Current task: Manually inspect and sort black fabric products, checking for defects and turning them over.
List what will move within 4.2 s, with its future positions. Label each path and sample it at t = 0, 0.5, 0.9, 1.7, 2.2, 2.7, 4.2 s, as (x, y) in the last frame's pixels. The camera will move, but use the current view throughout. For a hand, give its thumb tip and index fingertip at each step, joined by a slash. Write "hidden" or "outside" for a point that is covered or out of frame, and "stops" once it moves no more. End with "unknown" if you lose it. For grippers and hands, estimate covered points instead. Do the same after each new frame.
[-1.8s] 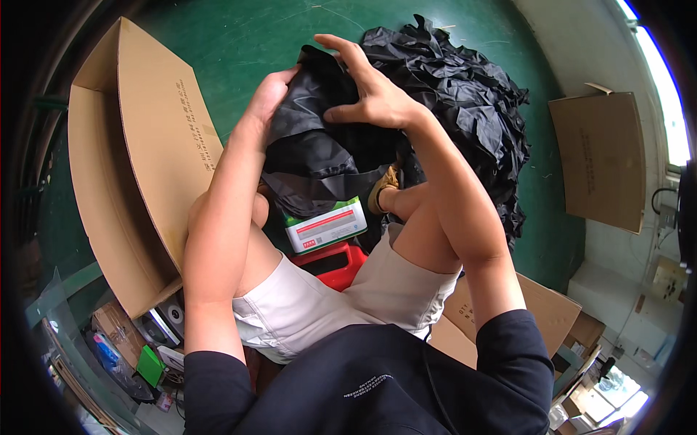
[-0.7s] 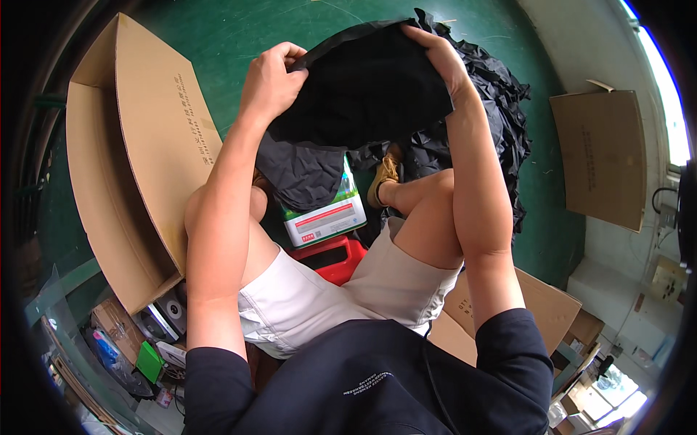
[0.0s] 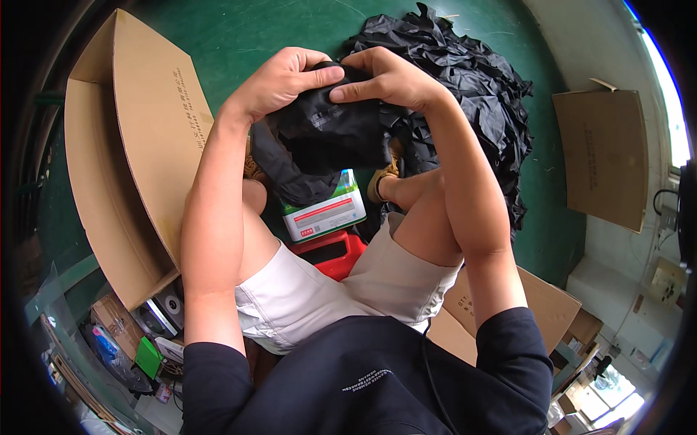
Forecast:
black fabric cover: (332, 120) (361, 84) (333, 62) (349, 74) (362, 84) (358, 57) (266, 66)
left hand: (338, 71)/(340, 83) (294, 54)/(295, 51) (246, 29)/(277, 27) (281, 38)/(304, 30) (288, 44)/(301, 44) (254, 23)/(277, 9) (233, 32)/(259, 26)
right hand: (338, 92)/(334, 81) (419, 28)/(406, 22) (434, 29)/(421, 20) (427, 32)/(398, 23) (450, 9)/outside (457, 18)/(440, 8) (308, 68)/(314, 87)

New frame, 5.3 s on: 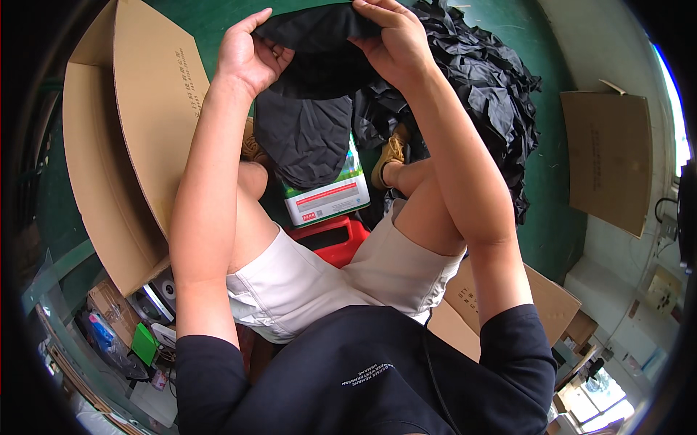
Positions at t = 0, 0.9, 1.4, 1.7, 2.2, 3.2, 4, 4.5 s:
black fabric cover: (321, 52) (298, 110) (307, 114) (316, 109) (312, 132) stops
left hand: (273, 14)/(278, 16) (279, 124)/(284, 134) (290, 157)/(289, 165) (312, 154)/(315, 149) outside outside outside outside
right hand: outside (319, 127)/(313, 125) (328, 156)/(324, 158) (331, 174)/(329, 178) (365, 96)/(377, 107) (354, 109)/(352, 107) (359, 114)/(351, 107) (361, 106)/(358, 100)

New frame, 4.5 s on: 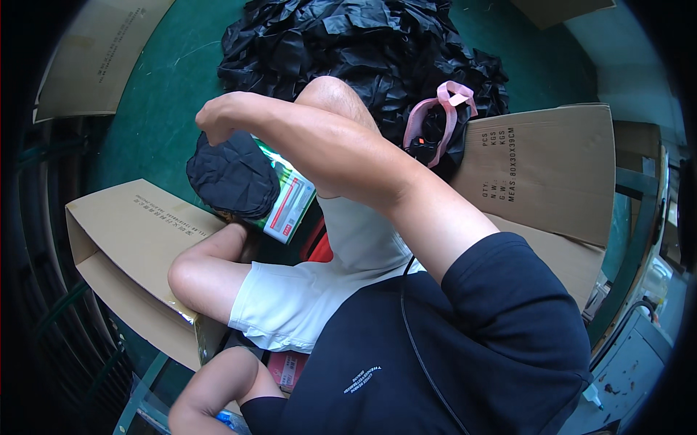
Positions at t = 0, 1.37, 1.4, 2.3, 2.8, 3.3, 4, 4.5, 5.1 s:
black fabric cover: hidden hidden hidden (152, 117) (141, 136) (153, 149) (180, 139) (167, 137) (163, 113)
left hand: outside (143, 197)/(146, 192) (143, 197)/(147, 193) (147, 130)/(162, 122) (122, 143)/(141, 126) (149, 156)/(143, 139) (153, 154)/(153, 146) (125, 157)/(134, 148) (150, 158)/(149, 149)
right hand: (220, 139)/(221, 136) (383, 106)/(378, 94) (384, 106)/(380, 95) (150, 101)/(149, 98) (147, 139)/(148, 138) (146, 135)/(145, 129) (157, 109)/(151, 122) (158, 67)/(152, 80) (157, 48)/(137, 69)

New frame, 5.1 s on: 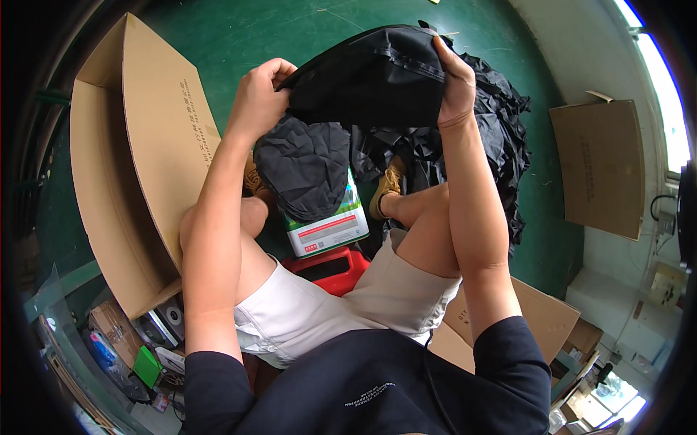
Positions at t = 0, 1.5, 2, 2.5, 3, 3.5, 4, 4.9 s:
black fabric cover: (368, 78) (328, 63) (377, 97) (365, 130) (347, 110) (355, 76) (356, 68) (324, 86)
left hand: (292, 84)/(297, 75) (226, 53)/(247, 42) (321, 74)/(322, 82) (341, 105)/(353, 110) (285, 60)/(304, 70) (287, 66)/(302, 42) (256, 49)/(310, 42) (276, 58)/(281, 61)
right hand: (441, 41)/(416, 29) (418, 45)/(401, 42) (385, 53)/(378, 52) (400, 52)/(392, 46) (420, 57)/(414, 44) (461, 34)/(426, 23) (436, 36)/(421, 20) (357, 55)/(357, 47)

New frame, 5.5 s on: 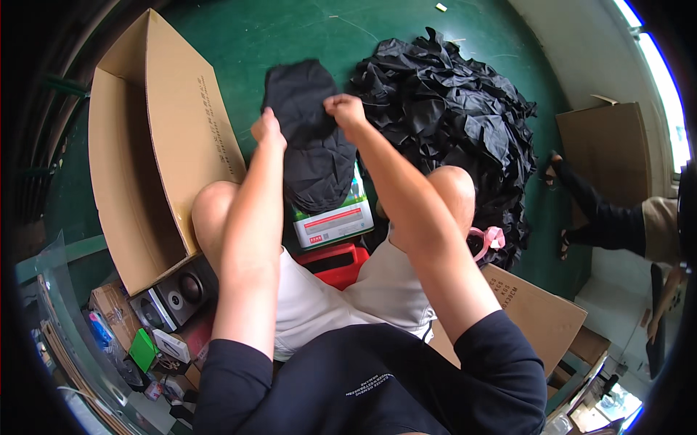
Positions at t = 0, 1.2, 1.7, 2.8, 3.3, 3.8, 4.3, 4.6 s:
black fabric cover: (302, 107) (351, 172) (311, 146) stops
black fabric cover: hidden hidden hidden (322, 88) (290, 94) (342, 78) (352, 65) (353, 71)
left hand: (261, 109)/(264, 117) (323, 189)/(299, 170) unknown
right hand: (319, 110)/(318, 106) (337, 187)/(335, 185) (404, 154)/(409, 150) (410, 77)/(409, 66) (326, 122)/(313, 46) (395, 26)/(385, 28) (395, 32)/(381, 33) (393, 35)/(376, 34)

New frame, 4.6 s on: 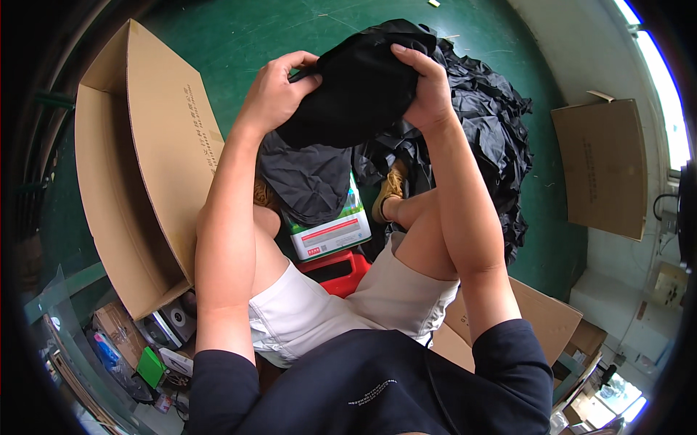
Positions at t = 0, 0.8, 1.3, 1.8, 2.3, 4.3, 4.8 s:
black fabric cover: (354, 87) (321, 105) (335, 106) (343, 98) (351, 109) (339, 94) (330, 79)
left hand: (322, 77)/(315, 65) (269, 48)/(295, 43) (254, 43)/(290, 54) (278, 48)/(310, 64) (280, 62)/(304, 68) (270, 59)/(282, 54) (256, 60)/(265, 53)
right hand: (397, 49)/(379, 46) (356, 87)/(349, 78) (418, 59)/(391, 49) (408, 68)/(402, 54) (402, 75)/(411, 74) (390, 54)/(377, 56) (384, 49)/(365, 53)

